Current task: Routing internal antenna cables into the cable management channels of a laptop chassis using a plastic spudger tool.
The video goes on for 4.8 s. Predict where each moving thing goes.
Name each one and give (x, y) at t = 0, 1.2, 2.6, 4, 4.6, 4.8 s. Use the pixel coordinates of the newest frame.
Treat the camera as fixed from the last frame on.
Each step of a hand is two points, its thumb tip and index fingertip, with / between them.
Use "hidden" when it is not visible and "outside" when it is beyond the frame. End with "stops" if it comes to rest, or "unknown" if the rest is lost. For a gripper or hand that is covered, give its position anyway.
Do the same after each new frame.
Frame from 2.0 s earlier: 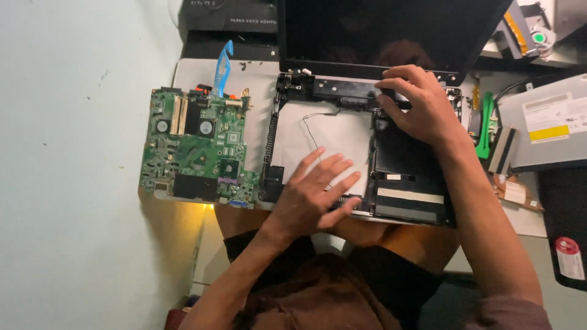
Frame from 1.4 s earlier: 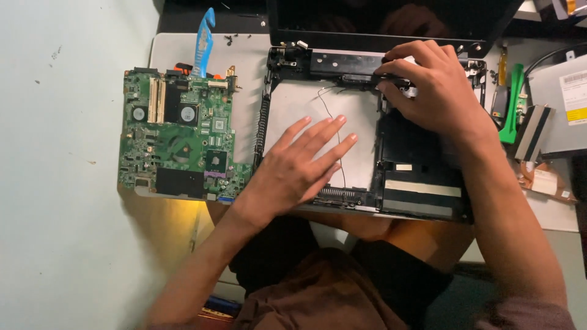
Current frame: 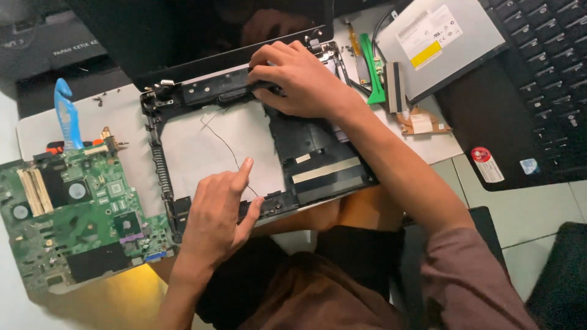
thin black antenna cable: (230, 151) (230, 151) (246, 144) (258, 139) (261, 146) (261, 145)
black tweezer-like spudger tool: (354, 84) (383, 65) (310, 194) (319, 187) stops
left hand: (259, 197)/(246, 156) (256, 212)/(258, 208) (269, 220)/(272, 208) (263, 217)/(268, 210) (264, 219)/(277, 208) (264, 219)/(277, 208)
right hand: (260, 90)/(256, 82) (397, 53)/(400, 57) (299, 193)/(290, 187) (305, 194)/(303, 186) (311, 197)/(308, 187) (314, 199)/(309, 190)

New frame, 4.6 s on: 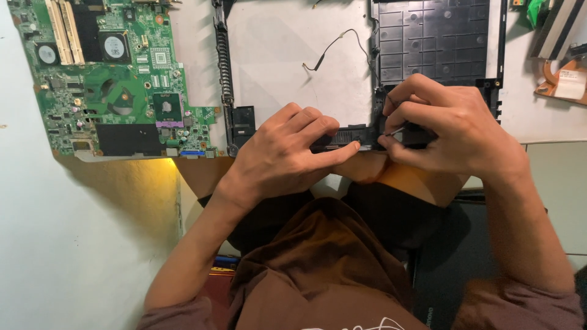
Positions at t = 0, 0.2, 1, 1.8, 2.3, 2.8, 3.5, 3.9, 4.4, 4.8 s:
thin black antenna cable: (367, 57) (370, 55) (378, 53) (375, 52) (363, 60) (368, 61) (369, 65) stops
black tweezer-like spudger tool: (409, 132) (412, 129) (406, 128) (396, 127) hidden hidden hidden hidden (401, 161) (403, 161)
left hand: (332, 151)/(356, 144) (333, 151)/(356, 143) (325, 161)/(358, 144) (333, 159)/(356, 144) (330, 155)/(358, 141) (324, 151)/(352, 142) (323, 176)/(356, 145) (345, 174)/(356, 144) (339, 161)/(350, 137) (338, 165)/(351, 149)
right hand: (392, 140)/(395, 128) (397, 144)/(396, 131) (379, 124)/(391, 115) (373, 120)/(384, 113) (389, 147)/(372, 140) (375, 163)/(363, 139) (383, 155)/(366, 144) (378, 158)/(368, 141) (382, 150)/(371, 142) (382, 149)/(372, 140)

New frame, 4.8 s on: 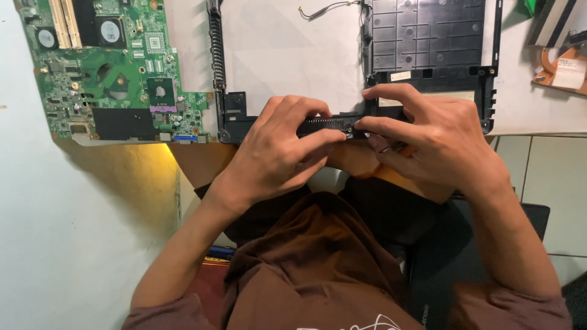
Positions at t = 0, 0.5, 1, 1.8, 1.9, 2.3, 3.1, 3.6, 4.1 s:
thin black antenna cable: (362, 46) (362, 47) (366, 48) (365, 49) (365, 50) (370, 45) (404, 43) (407, 47) (400, 47)
black tweezer-like spudger tool: (394, 147) (391, 134) (366, 139) (367, 144) (369, 142) (375, 135) (378, 123) (380, 125) (387, 126)
left hand: (328, 148)/(341, 131) (330, 152)/(342, 129) (326, 162)/(340, 133) (324, 154)/(341, 136) (324, 153)/(342, 134) (318, 158)/(331, 125) (328, 169)/(344, 130) (340, 157)/(352, 119) (354, 123)/(354, 114)
right hand: (374, 134)/(364, 125) (374, 123)/(371, 119) (369, 123)/(365, 105) (384, 126)/(366, 101) (382, 126)/(369, 102) (376, 123)/(378, 98) (389, 121)/(377, 91) (388, 121)/(384, 94) (386, 125)/(389, 107)

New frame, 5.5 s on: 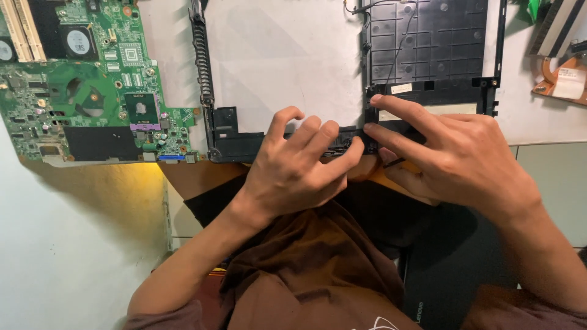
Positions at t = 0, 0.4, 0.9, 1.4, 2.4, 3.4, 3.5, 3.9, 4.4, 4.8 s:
thin black antenna cable: (397, 55) (401, 55) (398, 52) (396, 49) (369, 55) (372, 43) (375, 40) (380, 44) (384, 43) (385, 43)
black tweezer-like spudger tool: (396, 162) (396, 160) (396, 157) (415, 156) (416, 131) (413, 68) (412, 64) (408, 72) stops
left hand: (345, 155)/(354, 139) (346, 157)/(354, 132) (345, 162)/(356, 122) (351, 166)/(365, 118) (349, 167)/(362, 130) (354, 171)/(364, 136) (352, 170)/(365, 137) (350, 170)/(378, 120) (351, 168)/(375, 123) (350, 170)/(381, 123)
right hand: (390, 155)/(372, 128) (382, 158)/(372, 131) (395, 160)/(377, 129) (421, 149)/(382, 119) (401, 123)/(383, 104) (370, 77)/(369, 66) (370, 76)/(370, 66) (370, 77)/(369, 64) (375, 78)/(376, 67) (375, 77)/(377, 65)

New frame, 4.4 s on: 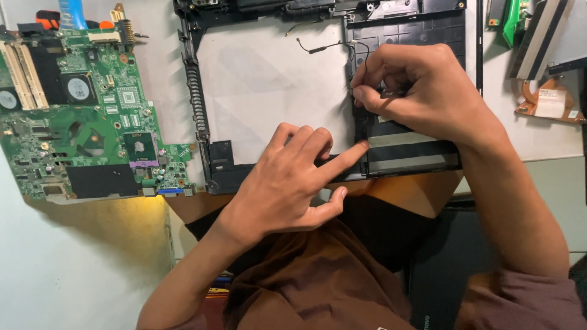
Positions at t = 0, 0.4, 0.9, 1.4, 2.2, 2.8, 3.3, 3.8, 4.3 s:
thin black antenna cable: (366, 66) (367, 66) (368, 66) (371, 67) (372, 66) (359, 84) (366, 81) (369, 85) (370, 86)
black tweezer-like spudger tool: (393, 94) (393, 93) (392, 93) (397, 91) (407, 94) (397, 114) stops
left hand: (342, 186)/(362, 143) (342, 188)/(368, 142) (342, 186)/(358, 144) (339, 188)/(359, 141) (341, 182)/(355, 139) (335, 184)/(355, 141) (333, 178)/(350, 140) (337, 176)/(353, 137) (334, 173)/(353, 134)
right hand: (360, 98)/(360, 89) (359, 98)/(360, 86) (361, 97)/(361, 88) (368, 96)/(363, 84) (363, 95)/(357, 80) (365, 119)/(344, 94) (368, 118)/(345, 90) (365, 119)/(347, 96) (366, 119)/(351, 99)

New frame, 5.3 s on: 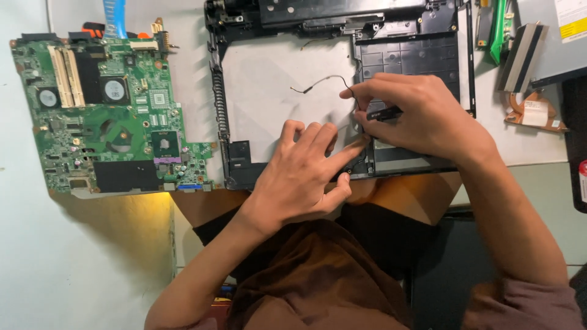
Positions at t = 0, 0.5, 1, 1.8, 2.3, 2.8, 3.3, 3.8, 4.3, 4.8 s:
thin black antenna cable: (353, 97) (359, 90) (351, 90) (354, 94) (360, 90) (365, 86) (377, 82) (359, 85) stops
black tweezer-like spudger tool: (385, 114) (389, 114) (390, 108) (397, 120) (402, 118) (399, 114) (410, 110) (395, 99) (407, 86) (396, 93)
left hand: (345, 174)/(359, 141) (348, 170)/(367, 139) (336, 166)/(361, 130) (341, 153)/(358, 140) (332, 148)/(358, 135) (332, 152)/(363, 131) (329, 158)/(363, 132) stops
right hand: (362, 115)/(344, 95) (359, 115)/(354, 97) (362, 109)/(348, 85) (364, 117)/(351, 85) (367, 116)/(356, 80) (371, 117)/(365, 55) (373, 111)/(379, 37) (384, 114)/(384, 69) (398, 96)/(410, 76) (383, 106)/(395, 84)

